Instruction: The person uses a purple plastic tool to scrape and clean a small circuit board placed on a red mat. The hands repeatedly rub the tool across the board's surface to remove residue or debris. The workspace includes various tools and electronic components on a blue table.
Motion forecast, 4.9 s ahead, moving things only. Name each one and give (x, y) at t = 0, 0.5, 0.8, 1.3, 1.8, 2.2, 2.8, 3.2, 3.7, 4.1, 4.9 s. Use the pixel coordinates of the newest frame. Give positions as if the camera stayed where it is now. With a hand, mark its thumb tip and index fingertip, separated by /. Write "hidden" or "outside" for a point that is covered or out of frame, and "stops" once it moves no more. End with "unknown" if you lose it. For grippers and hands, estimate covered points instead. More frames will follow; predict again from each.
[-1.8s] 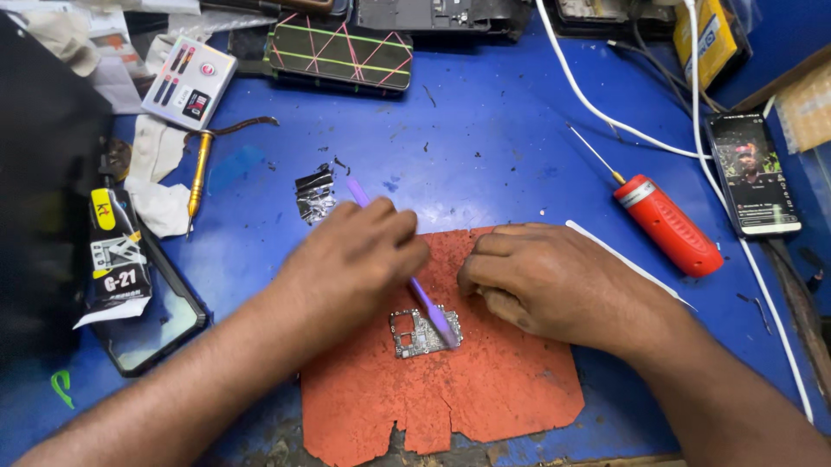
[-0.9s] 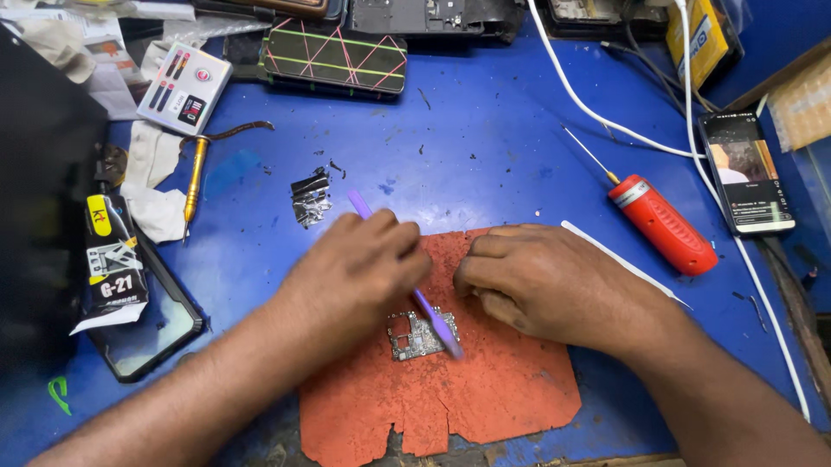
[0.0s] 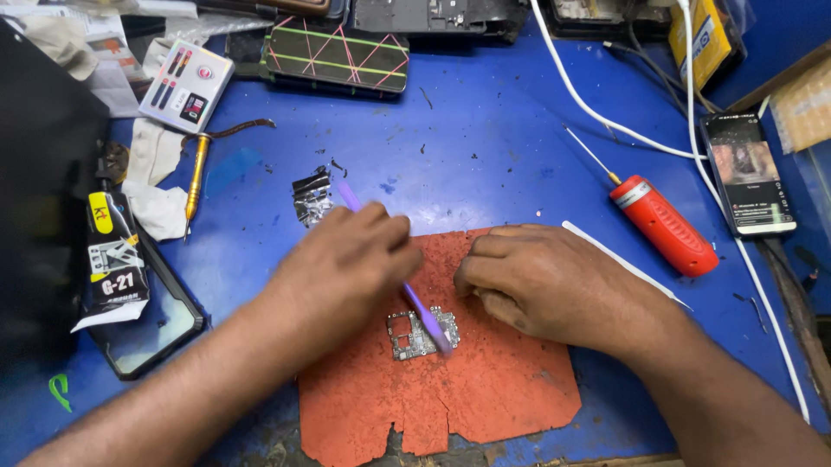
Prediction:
purple plastic brush: (395, 267) (385, 262) (378, 257) (393, 279) (398, 286) (402, 284) (403, 276) (389, 258) (405, 277) (392, 256) (410, 279)
left hand: (389, 279)/(402, 268) (388, 275)/(392, 270) (379, 270)/(383, 269) (387, 286)/(389, 284) (396, 281)/(398, 279) (398, 284)/(399, 281) (393, 282)/(394, 277) (391, 272)/(397, 267) (401, 284)/(401, 279) (397, 273)/(399, 266) (412, 291)/(409, 282)

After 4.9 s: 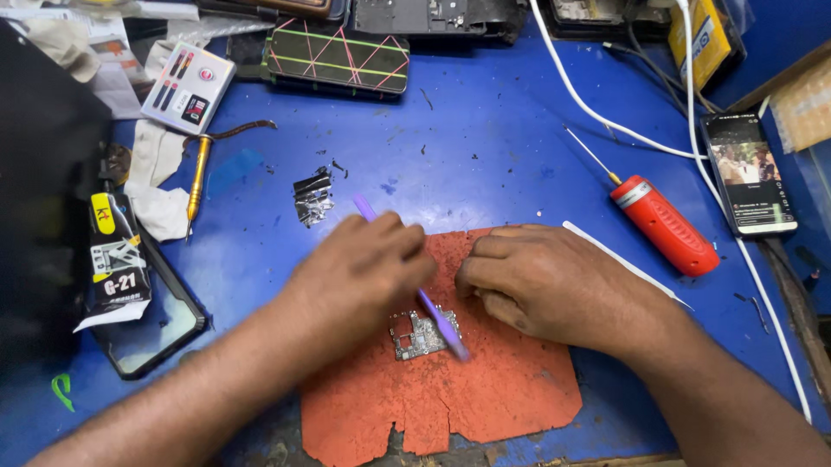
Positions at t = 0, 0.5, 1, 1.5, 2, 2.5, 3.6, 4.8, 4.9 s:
purple plastic brush: (412, 279) (413, 280) (398, 259) (411, 267) (411, 271) (512, 278) (497, 276) (494, 328) (515, 316)
left hand: (413, 291)/(410, 282) (409, 294)/(405, 280) (400, 270)/(406, 262) (407, 272)/(411, 265) (394, 269)/(414, 257) (485, 290)/(490, 274) (397, 225)/(404, 212) (421, 256)/(420, 246) (421, 260)/(422, 250)
right hand: (483, 302)/(472, 291) (482, 300)/(473, 289) (483, 302)/(474, 293) (480, 303)/(471, 292) (489, 285)/(476, 267) (485, 277)/(471, 239) (509, 294)/(523, 273) (511, 327)/(516, 324) (517, 320)/(519, 315)

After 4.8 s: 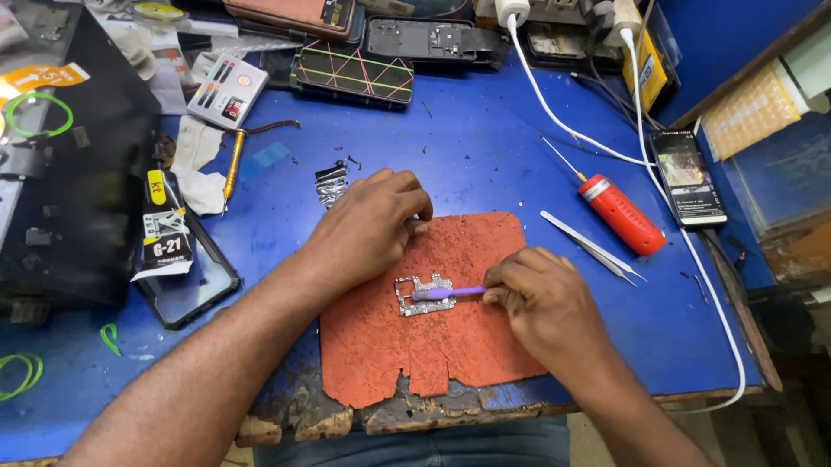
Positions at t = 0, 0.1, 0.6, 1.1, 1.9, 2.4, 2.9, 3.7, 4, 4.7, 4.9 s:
purple plastic brush: (483, 289) (500, 279) (487, 286) (481, 286) (489, 281) (479, 286) (477, 286) (473, 289) (475, 288) (483, 289) (475, 290)
left hand: (422, 229)/(422, 221) (422, 234)/(423, 226) (424, 243)/(426, 232) (425, 244)/(427, 233) (421, 242)/(423, 233) (425, 243)/(429, 231) (423, 244)/(427, 234) (423, 247)/(427, 238) (424, 245)/(430, 235) (422, 244)/(429, 230) (423, 246)/(429, 237)

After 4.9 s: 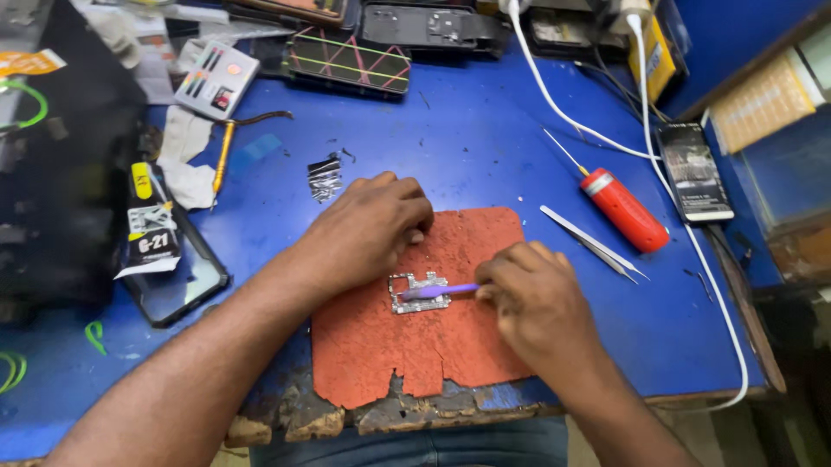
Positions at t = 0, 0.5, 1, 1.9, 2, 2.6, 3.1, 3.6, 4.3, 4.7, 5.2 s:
purple plastic brush: (471, 288) (495, 283) (472, 292) (467, 293) (483, 291) (471, 295) (511, 280) (467, 256) (462, 260) (462, 258) (456, 263)
right hand: (496, 291)/(496, 285) (499, 281)/(496, 274) (492, 292)/(488, 281) (493, 294)/(489, 287) (491, 295)/(491, 286) (490, 296)/(487, 288) (522, 282)/(521, 271) (482, 255)/(475, 240) (479, 260)/(473, 250) (476, 256)/(464, 253) (479, 252)/(466, 251)

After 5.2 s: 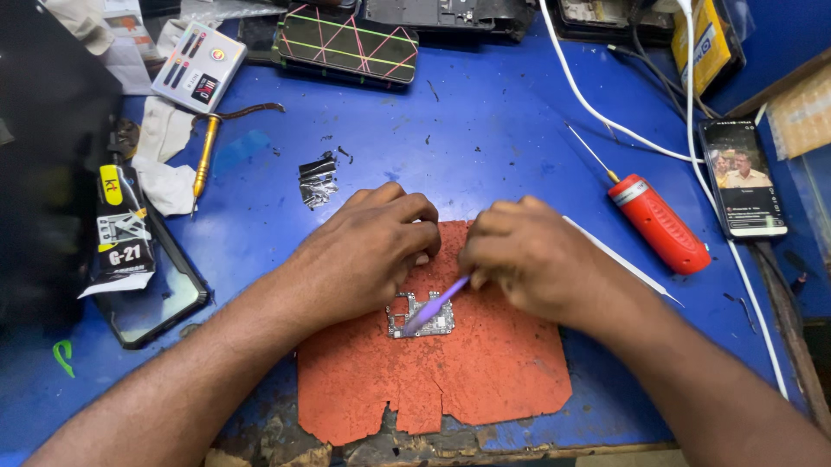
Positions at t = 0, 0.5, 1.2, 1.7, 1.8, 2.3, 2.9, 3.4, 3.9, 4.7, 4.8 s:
purple plastic brush: (462, 282) (475, 269) (479, 263) (460, 293) (471, 279) (471, 274) (480, 268) (450, 294) (462, 274) stops
left hand: (414, 262)/(426, 257) (414, 263)/(425, 257) (403, 254)/(418, 245) (404, 256)/(421, 245) (402, 256)/(419, 250) (398, 271)/(407, 261) (394, 266)/(410, 258) (402, 268)/(412, 257) (400, 260)/(417, 247) (410, 278)/(410, 260) (412, 279)/(411, 259)

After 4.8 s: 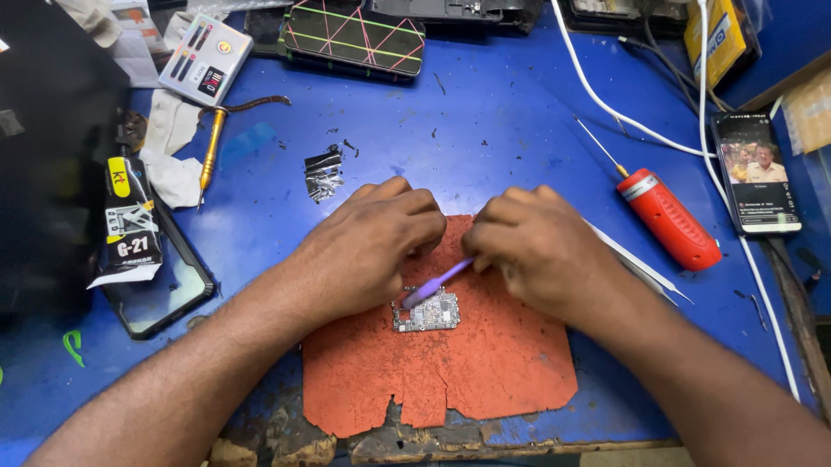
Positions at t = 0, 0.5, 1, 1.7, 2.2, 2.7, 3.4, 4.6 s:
purple plastic brush: (465, 263) (467, 260) (457, 274) (462, 272) (476, 264) (494, 242) (504, 244) (467, 288)
left hand: (416, 273)/(416, 253) (418, 266)/(420, 246) (426, 265)/(427, 243) (411, 264)/(418, 245) (409, 262)/(414, 248) (384, 338)/(409, 269) (416, 267)/(420, 264) (407, 281)/(439, 281)
right hand: (484, 259)/(475, 256) (485, 257)/(470, 257) (480, 275)/(471, 260) (483, 274)/(471, 260) (503, 263)/(490, 252) (508, 248)/(505, 228) (515, 241)/(513, 225) (500, 276)/(492, 276)

